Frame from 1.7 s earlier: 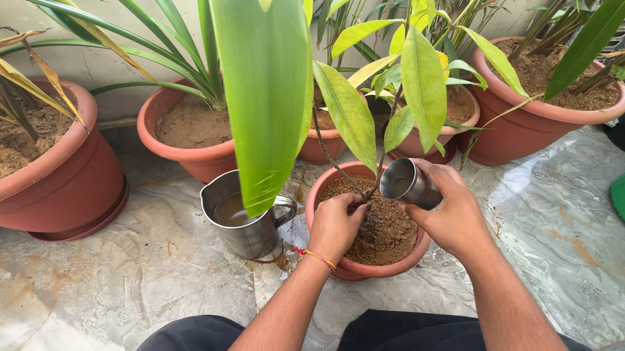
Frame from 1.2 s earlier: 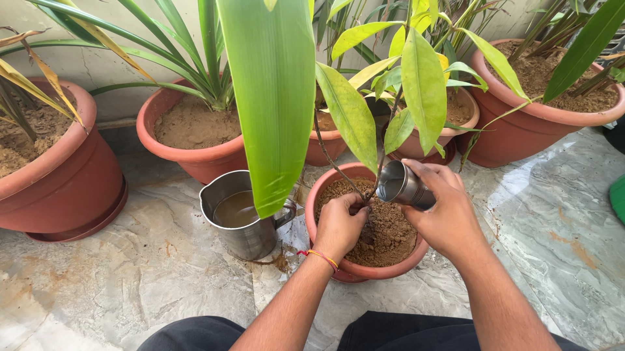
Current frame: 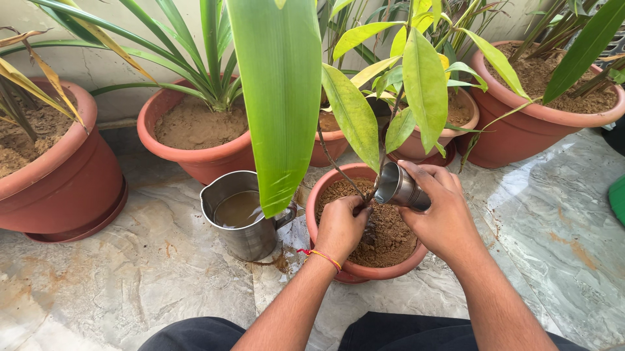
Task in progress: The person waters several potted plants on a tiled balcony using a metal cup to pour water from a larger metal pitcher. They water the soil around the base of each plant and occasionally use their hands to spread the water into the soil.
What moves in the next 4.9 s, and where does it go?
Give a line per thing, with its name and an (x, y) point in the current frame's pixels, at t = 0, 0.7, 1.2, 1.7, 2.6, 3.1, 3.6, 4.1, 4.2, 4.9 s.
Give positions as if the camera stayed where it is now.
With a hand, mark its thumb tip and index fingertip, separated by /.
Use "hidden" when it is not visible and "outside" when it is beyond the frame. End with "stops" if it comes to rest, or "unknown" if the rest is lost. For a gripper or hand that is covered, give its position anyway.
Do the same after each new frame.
right hand: (403, 212)/(401, 163) (401, 209)/(417, 161) (402, 209)/(416, 160) (402, 210)/(409, 159) (402, 212)/(401, 160) (404, 212)/(400, 161) (403, 213)/(401, 161) (408, 210)/(405, 158) stops

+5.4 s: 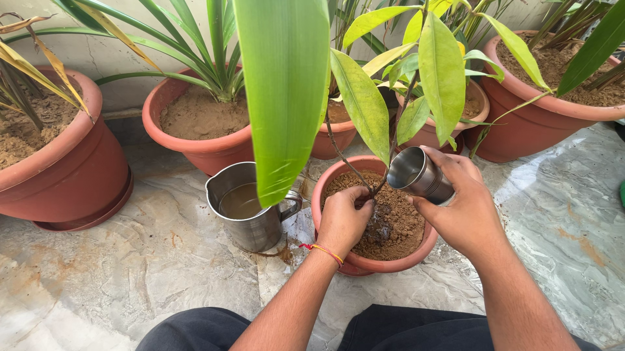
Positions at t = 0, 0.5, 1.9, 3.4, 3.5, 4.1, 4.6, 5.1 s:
small steel cup: (419, 175) (429, 173) (427, 174) (423, 165) (424, 165) (425, 161) (431, 157) (434, 160)
left hand: (371, 202)/(371, 193) (370, 201)/(370, 193) (371, 201)/(371, 193) (377, 196)/(383, 182) (377, 195)/(382, 182) (371, 195)/(378, 180) (374, 197)/(379, 183) (369, 194)/(372, 181)
right hand: (415, 203)/(425, 149) (418, 201)/(443, 147) (421, 203)/(434, 150) (417, 190)/(430, 133) (419, 189)/(432, 132) (419, 183)/(431, 128) (414, 185)/(452, 134) (422, 191)/(454, 136)

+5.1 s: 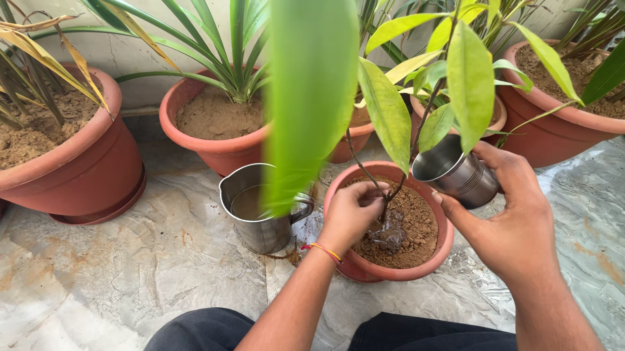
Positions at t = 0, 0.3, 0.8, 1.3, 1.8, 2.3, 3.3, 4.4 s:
small steel cup: (454, 171) (449, 175) (448, 164) (439, 160) (442, 160) (476, 173) (465, 157) (433, 212)
left hand: (383, 202)/(385, 188) (370, 184)/(371, 175) (377, 178)/(376, 173) (381, 180)/(382, 179) (382, 179)/(386, 177) (388, 192)/(390, 185) (401, 189)/(406, 186) (364, 209)/(367, 204)
right hand: (441, 202)/(477, 147) (440, 206)/(465, 145) (434, 192)/(459, 128) (423, 186)/(439, 126) (422, 183)/(435, 121) (459, 203)/(496, 144) (462, 185)/(476, 136) (430, 233)/(447, 182)

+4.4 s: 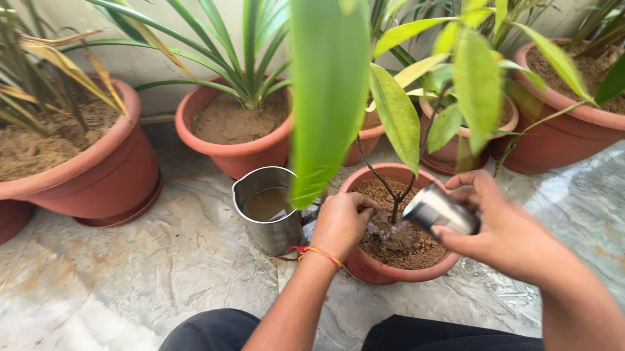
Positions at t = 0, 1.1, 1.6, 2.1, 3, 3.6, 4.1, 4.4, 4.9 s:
small steel cup: (439, 214) (271, 210) (268, 208) (261, 191) (308, 195) (459, 203) (453, 190) (447, 180) (445, 173)
left hand: (371, 212)/(374, 206) (242, 167)/(251, 163) (241, 164)/(252, 163) (242, 164)/(253, 164) (282, 171)/(306, 190) (376, 212)/(377, 201) (390, 216)/(386, 201) (389, 215)/(387, 201) (383, 214)/(386, 199)
right hand: (437, 235)/(454, 184) (283, 214)/(282, 212) (278, 222)/(282, 216) (269, 211)/(275, 197) (303, 216)/(322, 173) (446, 227)/(452, 181) (439, 209)/(453, 171) (430, 197)/(449, 168) (426, 192)/(445, 153)

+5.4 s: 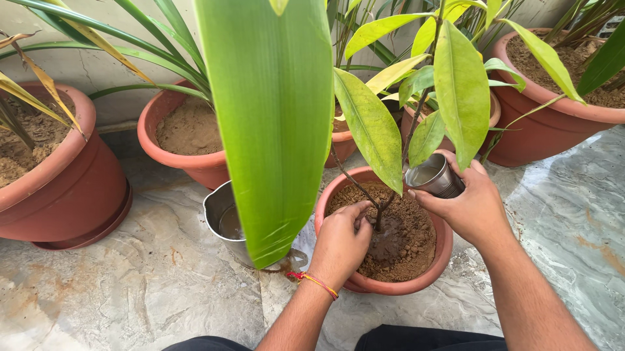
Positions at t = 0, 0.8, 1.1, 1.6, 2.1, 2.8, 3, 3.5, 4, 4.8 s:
small steel cup: (435, 176) (460, 178) (463, 182) (439, 182) (415, 220) (378, 238) (379, 234) (362, 225) (350, 238) (332, 217)
left hand: (364, 223)/(366, 203) (361, 220)/(363, 201) (359, 219)/(361, 200) (347, 214)/(353, 198) (371, 244)/(369, 227) (391, 267)/(374, 227) (386, 260)/(367, 224) (368, 254)/(351, 208) (348, 267)/(343, 210) (347, 241)/(330, 192)
right hand: (414, 198)/(434, 157) (439, 196)/(462, 154) (446, 190)/(462, 157) (424, 203)/(443, 156) (401, 240)/(416, 202) (384, 240)/(383, 242) (379, 216)/(378, 231) (438, 210)/(429, 216) (385, 225)/(369, 225) (373, 222)/(361, 225)

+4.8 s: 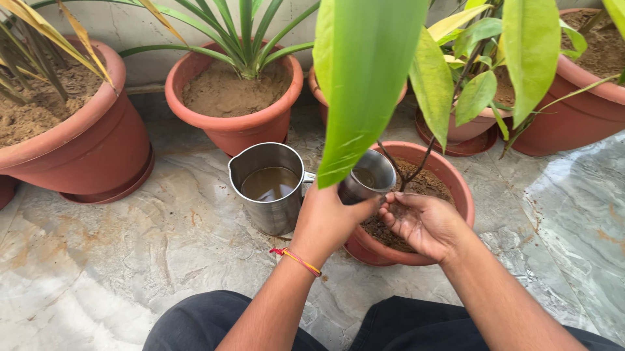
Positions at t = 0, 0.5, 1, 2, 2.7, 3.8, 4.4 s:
small steel cup: (366, 177) (354, 168) (353, 168) (361, 185) (344, 154) (379, 193) (357, 168)
left hand: (381, 202)/(365, 153) (370, 189)/(352, 154) (370, 188)/(353, 156) (352, 207)/(358, 170) (357, 176)/(335, 129) (368, 215)/(384, 165) (371, 192)/(351, 150)
right hand: (399, 193)/(386, 196) (393, 233)/(379, 213) (385, 236)/(377, 213) (389, 188)/(373, 184) (384, 166)/(382, 156) (406, 196)/(389, 190) (457, 185)/(448, 181)

